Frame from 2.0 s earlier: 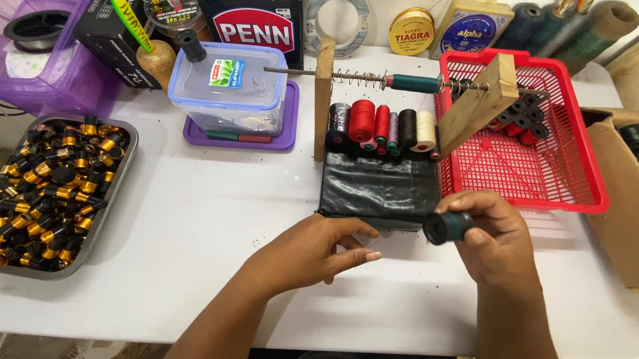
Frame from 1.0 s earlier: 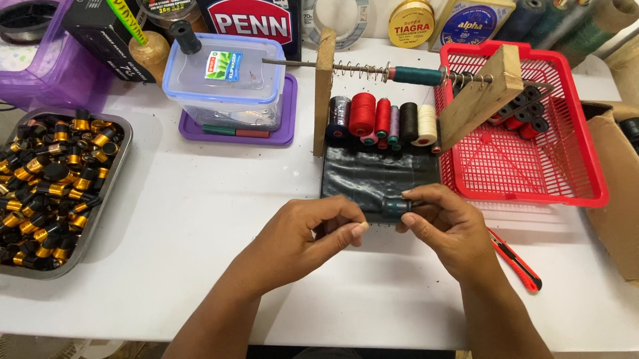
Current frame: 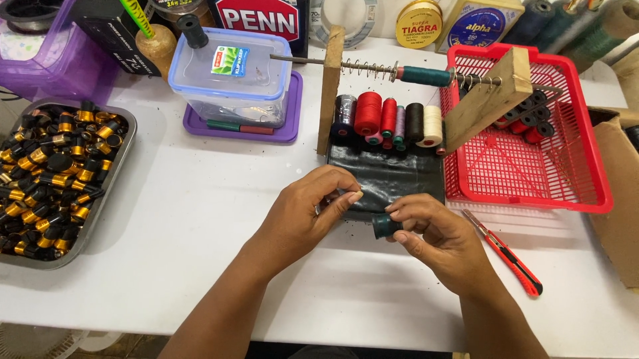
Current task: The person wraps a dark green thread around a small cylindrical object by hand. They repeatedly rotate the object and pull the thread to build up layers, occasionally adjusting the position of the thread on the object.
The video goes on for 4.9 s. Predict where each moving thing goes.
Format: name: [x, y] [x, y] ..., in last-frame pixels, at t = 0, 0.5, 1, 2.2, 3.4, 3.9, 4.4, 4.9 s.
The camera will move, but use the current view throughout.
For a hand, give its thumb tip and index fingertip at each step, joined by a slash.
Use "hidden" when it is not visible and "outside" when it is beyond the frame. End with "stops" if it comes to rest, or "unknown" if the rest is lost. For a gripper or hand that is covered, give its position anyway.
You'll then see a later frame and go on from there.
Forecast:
black cylinder wrapped in dark green thread: [388, 225] [387, 229] [390, 231] [408, 248] [412, 248] [455, 221] [431, 200] [390, 219]
left hand: [357, 197]/[357, 199] [357, 197]/[357, 197] [355, 195]/[357, 195] [361, 203]/[359, 205] [361, 208]/[357, 210] [373, 231]/[379, 208] [382, 255]/[383, 256] [364, 210]/[369, 208]
right hand: [399, 236]/[395, 223] [398, 240]/[393, 221] [401, 244]/[395, 227] [421, 257]/[414, 236] [427, 255]/[420, 235] [477, 230]/[466, 206] [442, 206]/[441, 190] [399, 228]/[395, 205]

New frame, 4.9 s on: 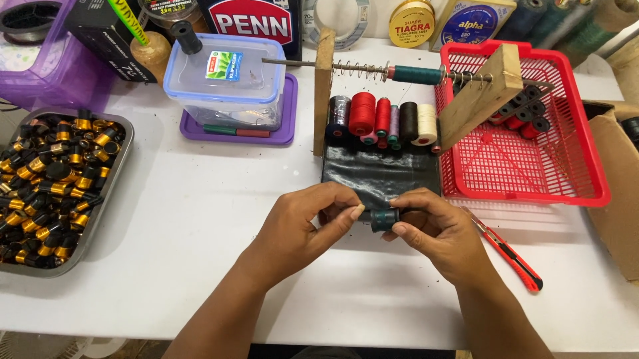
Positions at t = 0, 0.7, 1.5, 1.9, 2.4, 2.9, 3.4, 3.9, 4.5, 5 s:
black cylinder wrapped in dark green thread: [386, 218] [383, 221] [387, 230] [389, 237] [433, 261] [453, 197] [426, 196] [392, 213] [384, 221] [383, 225]
left hand: [358, 211]/[363, 209] [353, 200]/[357, 198] [358, 205]/[360, 203] [360, 209]/[353, 209] [369, 234]/[365, 198] [381, 254]/[384, 231] [378, 250]/[380, 246] [367, 230]/[365, 231] [359, 214]/[359, 209] [360, 212]/[359, 207]
right hand: [395, 228]/[390, 205] [394, 238]/[388, 209] [397, 240]/[390, 219] [398, 248]/[393, 228] [456, 264]/[443, 245] [473, 199]/[464, 185] [442, 202]/[438, 185] [401, 221]/[400, 201] [392, 230]/[388, 207] [394, 236]/[389, 215]

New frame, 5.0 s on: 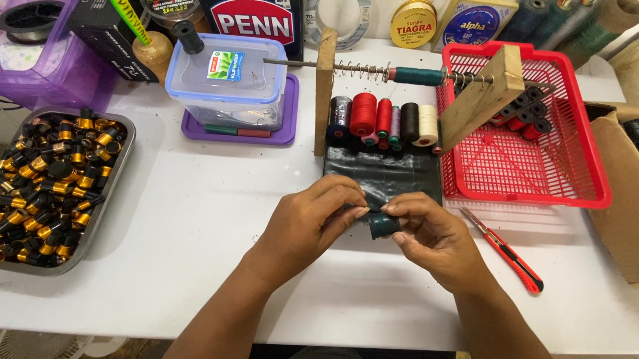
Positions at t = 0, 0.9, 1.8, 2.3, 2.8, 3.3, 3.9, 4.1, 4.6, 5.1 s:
black cylinder wrapped in dark green thread: [385, 224] [389, 230] [397, 238] [409, 244] [456, 219] [445, 193] [408, 205] [393, 214] [388, 222] [385, 226]
left hand: [362, 211]/[362, 206] [363, 212]/[363, 206] [367, 211]/[360, 216] [371, 213]/[370, 206] [378, 243]/[379, 225] [380, 250]/[381, 240] [372, 238]/[370, 239] [364, 227]/[366, 226] [358, 210]/[357, 210] [360, 205]/[361, 203]
right hand: [395, 235]/[391, 214] [399, 237]/[394, 219] [409, 248]/[408, 228] [423, 252]/[419, 232] [480, 223]/[470, 204] [465, 197]/[459, 186] [415, 214]/[417, 196] [404, 223]/[402, 202] [397, 233]/[394, 208] [395, 239]/[387, 213]

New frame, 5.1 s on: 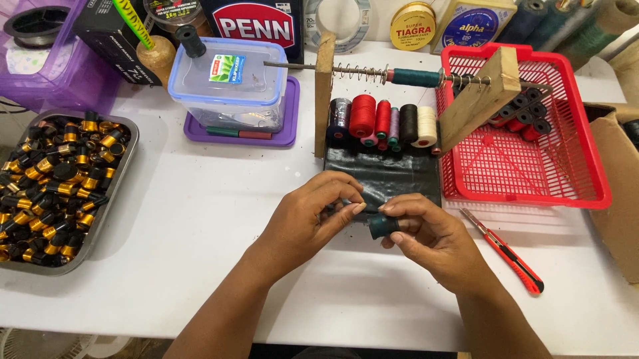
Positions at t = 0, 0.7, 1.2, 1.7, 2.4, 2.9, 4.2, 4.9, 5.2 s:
black cylinder wrapped in dark green thread: [384, 225] [387, 228] [389, 229] [389, 234] [441, 238] [432, 201] [385, 225] stops
left hand: [359, 205]/[361, 202] [363, 217]/[360, 214] [363, 216]/[361, 214] [363, 215]/[359, 212] [377, 240]/[373, 227] [380, 259]/[380, 254] [363, 208]/[363, 209] stops
right hand: [395, 239]/[386, 213] [400, 235]/[393, 230] [400, 237]/[392, 228] [402, 241]/[394, 233] [462, 238]/[450, 229] [451, 207]/[445, 191] [392, 234]/[388, 212] [392, 238]/[388, 214] [394, 241]/[387, 216]

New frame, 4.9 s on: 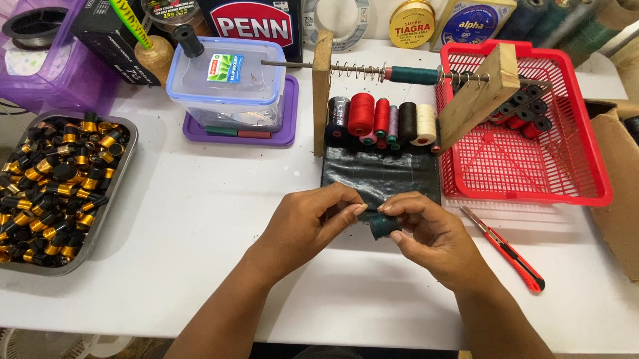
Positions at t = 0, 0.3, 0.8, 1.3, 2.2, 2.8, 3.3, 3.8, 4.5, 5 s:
black cylinder wrapped in dark green thread: [385, 225] [385, 225] [388, 227] [395, 236] [444, 203] [410, 203] [382, 221] [379, 229] [383, 234] [438, 256]
left hand: [361, 206]/[362, 204] [362, 207]/[363, 205] [362, 205]/[363, 204] [362, 208]/[363, 206] [378, 276]/[392, 259] [372, 259]/[377, 261] [353, 216]/[359, 226] [345, 199]/[349, 206] [345, 189]/[348, 196] [350, 207]/[342, 216]
right hand: [391, 235]/[387, 212] [393, 239]/[386, 213] [395, 237]/[391, 222] [409, 241]/[403, 232] [465, 204]/[460, 191] [417, 209]/[419, 192] [390, 226]/[386, 211] [388, 234]/[383, 214] [395, 244]/[392, 235] [463, 255]/[458, 249]

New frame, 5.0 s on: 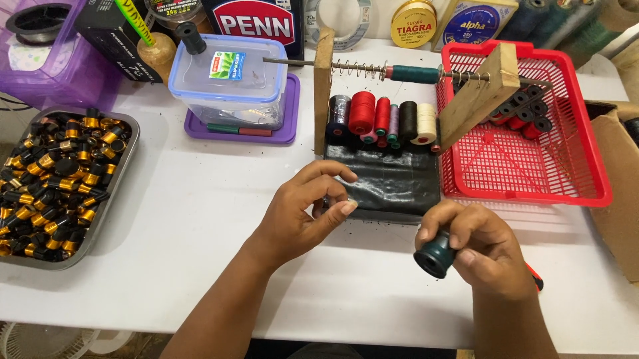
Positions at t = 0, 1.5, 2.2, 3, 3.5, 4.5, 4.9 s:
black cylinder wrapped in dark green thread: [437, 253] [400, 208] [381, 221] [380, 225] [384, 228] [467, 248] [462, 194]
left hand: [351, 204]/[342, 213] [365, 248]/[363, 252] [348, 205]/[351, 207] [352, 199]/[355, 199] [358, 200]/[360, 201] [359, 202]/[360, 179] [379, 257]/[384, 245]
right hand: [462, 253]/[457, 247] [409, 212]/[411, 199] [384, 237]/[384, 208] [389, 235]/[381, 219] [391, 239]/[386, 222] [498, 253]/[486, 236] [482, 195]/[476, 185]

